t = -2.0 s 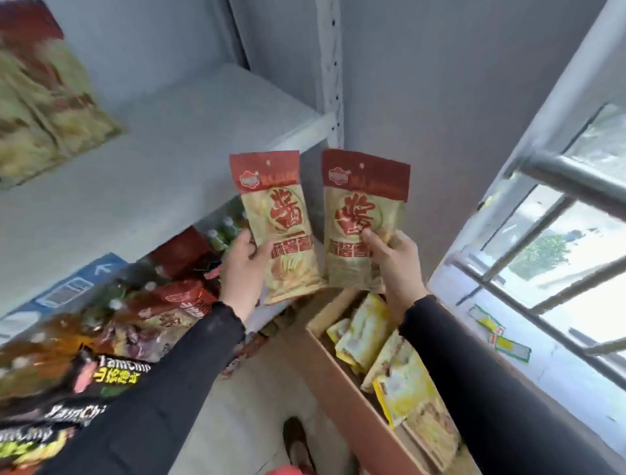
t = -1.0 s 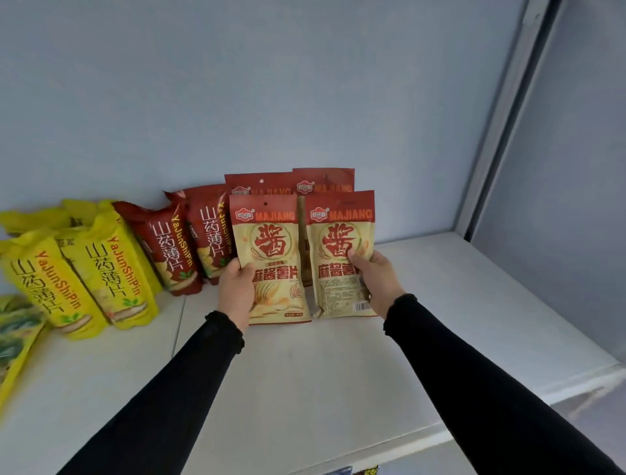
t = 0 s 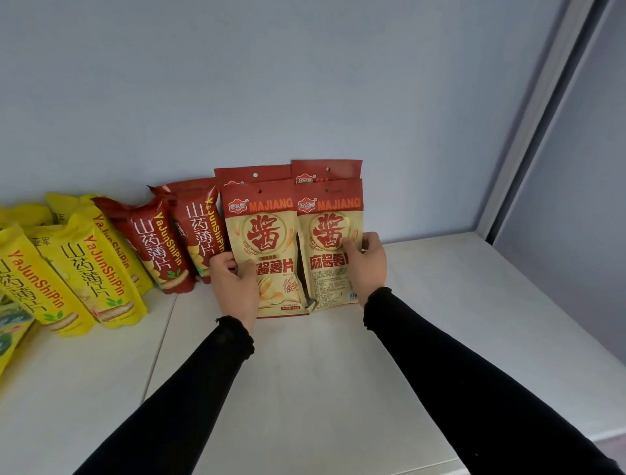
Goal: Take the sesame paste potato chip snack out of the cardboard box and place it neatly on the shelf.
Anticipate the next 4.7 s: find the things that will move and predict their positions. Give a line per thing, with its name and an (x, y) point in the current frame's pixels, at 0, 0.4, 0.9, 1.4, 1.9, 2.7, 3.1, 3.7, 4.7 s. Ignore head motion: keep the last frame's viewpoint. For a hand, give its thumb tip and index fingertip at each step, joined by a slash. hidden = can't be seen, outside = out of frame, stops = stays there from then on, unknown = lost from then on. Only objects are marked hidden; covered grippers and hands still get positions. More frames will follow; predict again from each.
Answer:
red and beige sesame paste chip bag: (265, 249) (268, 250) (268, 250) (260, 190) stops
red and beige sesame paste chip bag: (331, 244) (334, 235) (334, 239) (331, 188) stops
red and beige sesame paste chip bag: hidden hidden hidden hidden outside outside outside outside (286, 326)
red and beige sesame paste chip bag: outside outside outside outside outside outside outside outside (384, 318)
left hand: (250, 259)/(237, 256) (253, 261)/(240, 259) (257, 263)/(237, 258) (338, 350)/(339, 325) outside outside outside outside (279, 369)/(280, 340)
right hand: (348, 237)/(353, 242) (356, 231)/(358, 240) (348, 241)/(363, 235) (429, 397)/(436, 370) outside outside outside outside (411, 377)/(413, 366)

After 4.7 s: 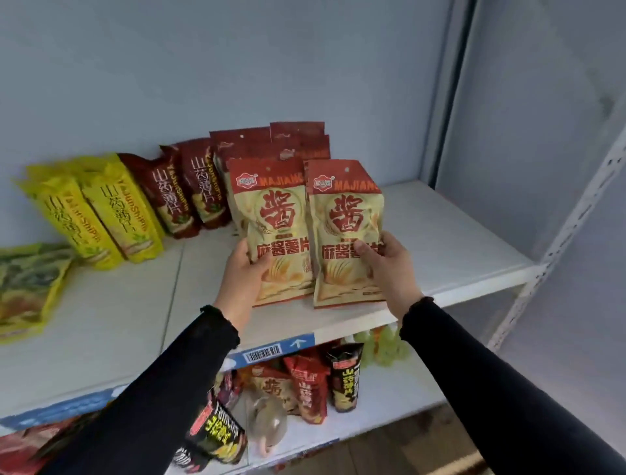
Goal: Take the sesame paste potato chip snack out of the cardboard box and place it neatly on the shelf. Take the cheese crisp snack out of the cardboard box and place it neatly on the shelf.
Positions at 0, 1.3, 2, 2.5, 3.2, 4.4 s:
red and beige sesame paste chip bag: (274, 230) (257, 208) (260, 210) (259, 208) (264, 224) (264, 224)
red and beige sesame paste chip bag: (346, 232) (316, 206) (318, 207) stops
left hand: (271, 252)/(270, 236) (269, 218)/(244, 190) (276, 226)/(246, 194) (278, 235)/(265, 206) (486, 341)/(493, 324) outside
right hand: (357, 244)/(360, 240) (318, 203)/(327, 201) (318, 207)/(335, 200) (328, 218)/(355, 206) (553, 399)/(555, 381) outside

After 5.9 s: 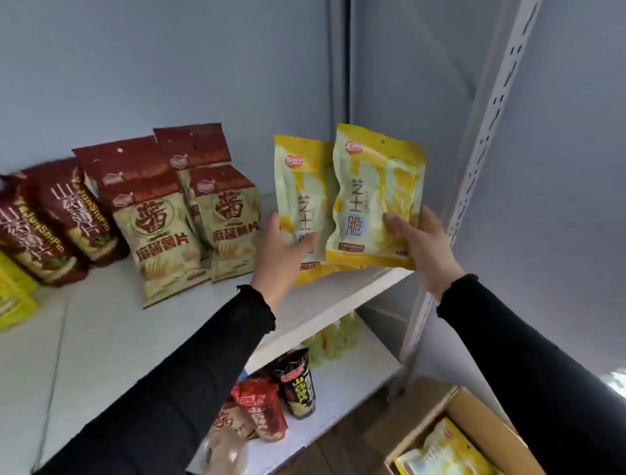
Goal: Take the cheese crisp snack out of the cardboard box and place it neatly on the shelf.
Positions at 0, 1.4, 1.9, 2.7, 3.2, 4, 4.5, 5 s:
yellow cheese crisp bag: (308, 208) (257, 160) (256, 161) (249, 146) stops
yellow cheese crisp bag: (377, 198) (315, 151) (314, 157) stops
yellow cheese crisp bag: hidden hidden hidden hidden (445, 474) (445, 474) outside outside
left hand: (319, 231)/(303, 214) (247, 183)/(227, 175) (264, 180)/(229, 177) (302, 213)/(296, 188) (403, 330)/(406, 305) outside/(441, 449) outside/(421, 444) outside
right hand: (385, 214)/(394, 209) (322, 155)/(332, 150) (323, 163)/(331, 160) (340, 200)/(345, 188) (456, 346)/(463, 329) outside outside outside

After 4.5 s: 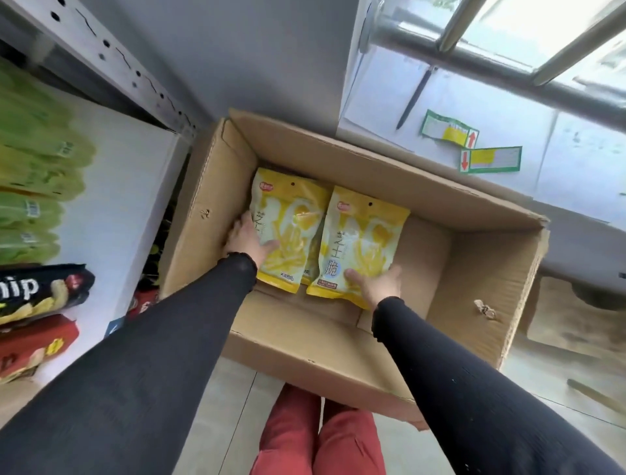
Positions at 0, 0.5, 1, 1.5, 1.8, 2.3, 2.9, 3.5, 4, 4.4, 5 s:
yellow cheese crisp bag: (287, 229) (271, 244) hidden hidden hidden hidden hidden hidden hidden hidden hidden
left hand: (281, 243)/(249, 216) (275, 265)/(261, 250) unknown
right hand: (346, 270)/(388, 270) (350, 286)/(356, 277) unknown

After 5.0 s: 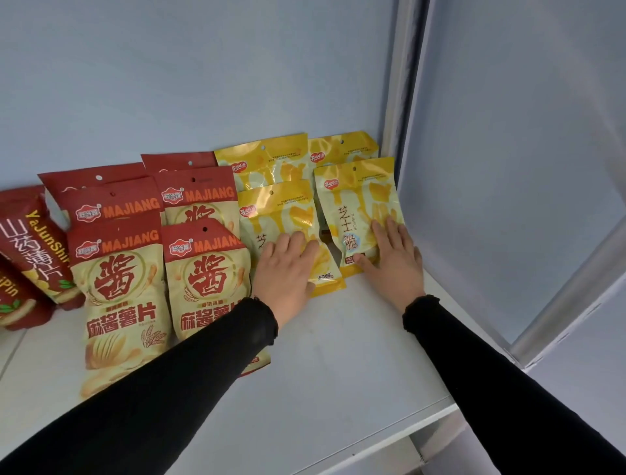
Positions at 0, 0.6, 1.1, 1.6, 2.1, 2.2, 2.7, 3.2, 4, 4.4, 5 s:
yellow cheese crisp bag: (287, 238) (275, 204) stops
yellow cheese crisp bag: (361, 214) (348, 180) stops
yellow cheese crisp bag: outside outside outside outside outside outside outside outside (297, 362) (307, 293) (300, 283)
yellow cheese crisp bag: outside outside outside outside outside outside outside outside (427, 297) (387, 247) (377, 245)
left hand: (308, 284)/(310, 250) (298, 297)/(311, 265) outside/(399, 438) outside outside outside outside outside (301, 391)/(226, 312) (306, 311)/(278, 264) (332, 317)/(320, 272)
right hand: (357, 253)/(378, 221) (365, 277)/(376, 241) outside outside outside outside outside outside (457, 332)/(469, 318) (413, 249)/(417, 243) (398, 240)/(407, 229)

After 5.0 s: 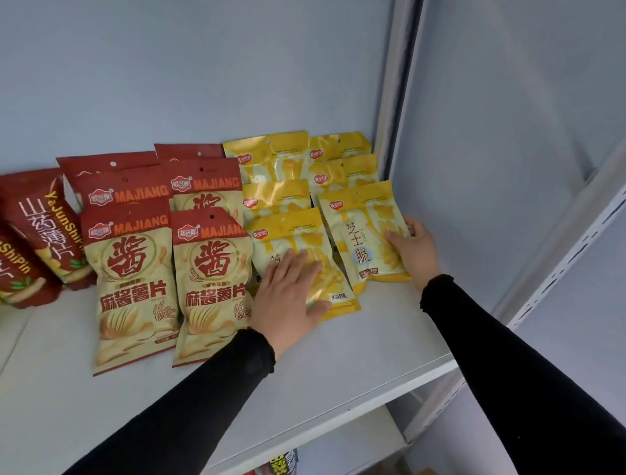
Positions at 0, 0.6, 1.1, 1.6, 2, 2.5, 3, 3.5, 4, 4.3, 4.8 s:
yellow cheese crisp bag: (368, 236) (368, 240) (370, 243) (376, 246) (376, 246) (376, 246) (376, 246) (376, 246) hidden hidden hidden
left hand: (328, 296)/(318, 257) (327, 299)/(321, 252) (324, 293)/(323, 252) (265, 290)/(261, 251) (151, 329)/(141, 289) (138, 357)/(146, 312) (170, 328)/(172, 283) (142, 340)/(131, 282) outside outside outside
right hand: (387, 231)/(396, 221) (367, 244)/(379, 217) (356, 257)/(364, 226) (309, 273)/(310, 244) (201, 325)/(201, 286) (208, 330)/(202, 289) (221, 319)/(213, 277) (180, 315)/(185, 279) outside outside outside

